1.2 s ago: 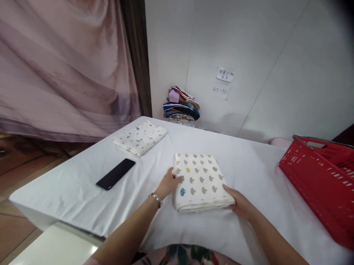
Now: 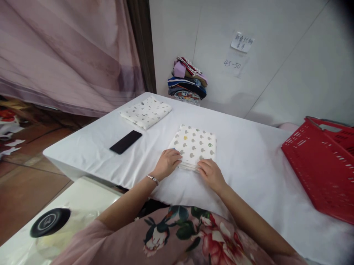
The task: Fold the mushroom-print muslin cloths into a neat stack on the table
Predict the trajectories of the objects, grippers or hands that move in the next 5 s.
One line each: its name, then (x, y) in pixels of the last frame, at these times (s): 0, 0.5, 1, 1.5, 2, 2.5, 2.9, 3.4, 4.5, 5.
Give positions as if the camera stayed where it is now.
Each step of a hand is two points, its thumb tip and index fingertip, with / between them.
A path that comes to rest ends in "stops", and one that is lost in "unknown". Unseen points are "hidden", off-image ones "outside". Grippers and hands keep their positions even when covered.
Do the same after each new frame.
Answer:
left hand: (181, 160)/(183, 159) (181, 159)/(184, 160) (180, 159)/(184, 160) (181, 162)/(183, 162) (181, 161)/(181, 162) (178, 162)/(182, 161) (178, 163)/(182, 163) (178, 166)/(181, 164) (179, 164)/(176, 167) (182, 129)/(179, 133)
right hand: (200, 168)/(196, 166) (198, 165)/(194, 166) (198, 165)/(194, 164) (196, 167)/(195, 168) (199, 165)/(196, 167) (200, 166)/(196, 168) (196, 168)/(195, 169) (196, 168)/(195, 170) (183, 170)/(180, 157) (181, 176)/(177, 162)

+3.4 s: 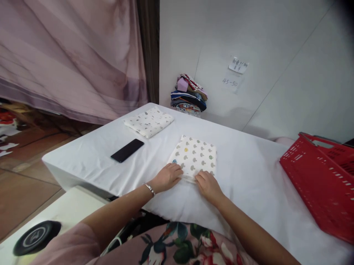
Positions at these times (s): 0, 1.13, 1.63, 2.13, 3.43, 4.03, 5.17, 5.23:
folded white mushroom-print muslin cloth: (193, 158) (195, 160) (194, 161) (197, 161) (196, 158) (194, 161) (196, 148) (197, 148)
left hand: (180, 176)/(183, 174) (181, 174)/(178, 178) (184, 139)/(181, 143) (186, 136)/(184, 133) (193, 159)/(193, 150) (180, 152)/(176, 150) (177, 156)/(180, 158) (178, 157)/(180, 158)
right hand: (198, 180)/(196, 182) (184, 180)/(182, 167) (182, 187)/(178, 172) (181, 189)/(178, 172) (201, 147)/(204, 142) (209, 161)/(216, 153) (197, 164)/(194, 164) (196, 164)/(193, 164)

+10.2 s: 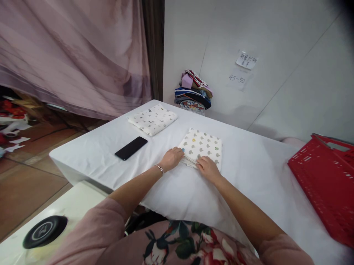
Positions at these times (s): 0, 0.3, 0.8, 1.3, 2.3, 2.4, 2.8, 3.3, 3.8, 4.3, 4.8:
folded white mushroom-print muslin cloth: (200, 149) (200, 150) (200, 149) (200, 150) (203, 154) (203, 155) (203, 156) (203, 156) (203, 156) (213, 164) (214, 163)
left hand: (184, 156)/(183, 157) (184, 156)/(183, 157) (185, 158)/(186, 158) (184, 160)/(186, 159) (185, 160)/(182, 155) (185, 162)/(182, 158) (197, 163)/(195, 153) (196, 163)/(195, 154) (189, 158)/(183, 150) (192, 166)/(193, 159) (184, 154)/(189, 148)
right hand: (197, 164)/(196, 165) (199, 162)/(196, 163) (200, 165)/(197, 164) (201, 166)/(196, 165) (223, 167)/(223, 159) (225, 170)/(222, 162) (212, 150)/(215, 140) (210, 153)/(214, 146) (220, 168)/(223, 159) (233, 161)/(233, 153) (214, 172)/(219, 163)

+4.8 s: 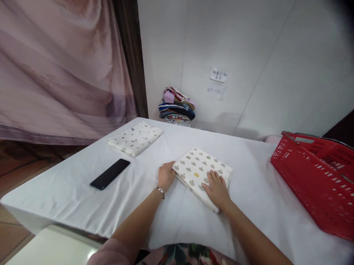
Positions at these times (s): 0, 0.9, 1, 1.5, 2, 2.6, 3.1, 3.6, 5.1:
folded white mushroom-print muslin cloth: (202, 175) (203, 177) (203, 177) (203, 177) (203, 177) (196, 170) (192, 168) (192, 175) (191, 178)
left hand: (171, 171)/(176, 163) (187, 171)/(186, 162) (187, 170)/(186, 162) (187, 170)/(186, 162) (187, 170)/(186, 163) (178, 151)/(176, 147) (177, 169)/(171, 165) (173, 178)/(170, 177) (180, 196)/(181, 193)
right hand: (204, 184)/(208, 173) (208, 167)/(213, 161) (208, 167)/(213, 161) (192, 155)/(196, 148) (192, 156)/(197, 150) (214, 165)/(214, 165) (210, 169)/(210, 172) (215, 182)/(214, 179) (199, 194)/(195, 195)

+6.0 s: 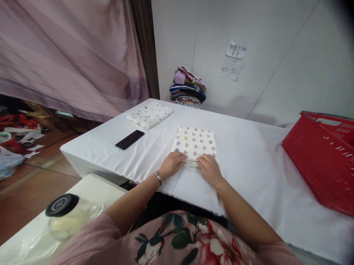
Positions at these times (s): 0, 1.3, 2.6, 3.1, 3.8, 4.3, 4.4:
left hand: (185, 162)/(188, 159) (185, 160)/(188, 160) (187, 159)/(187, 159) (179, 160)/(183, 160) (177, 162)/(179, 163) (174, 160)/(177, 159) (174, 160)/(177, 159)

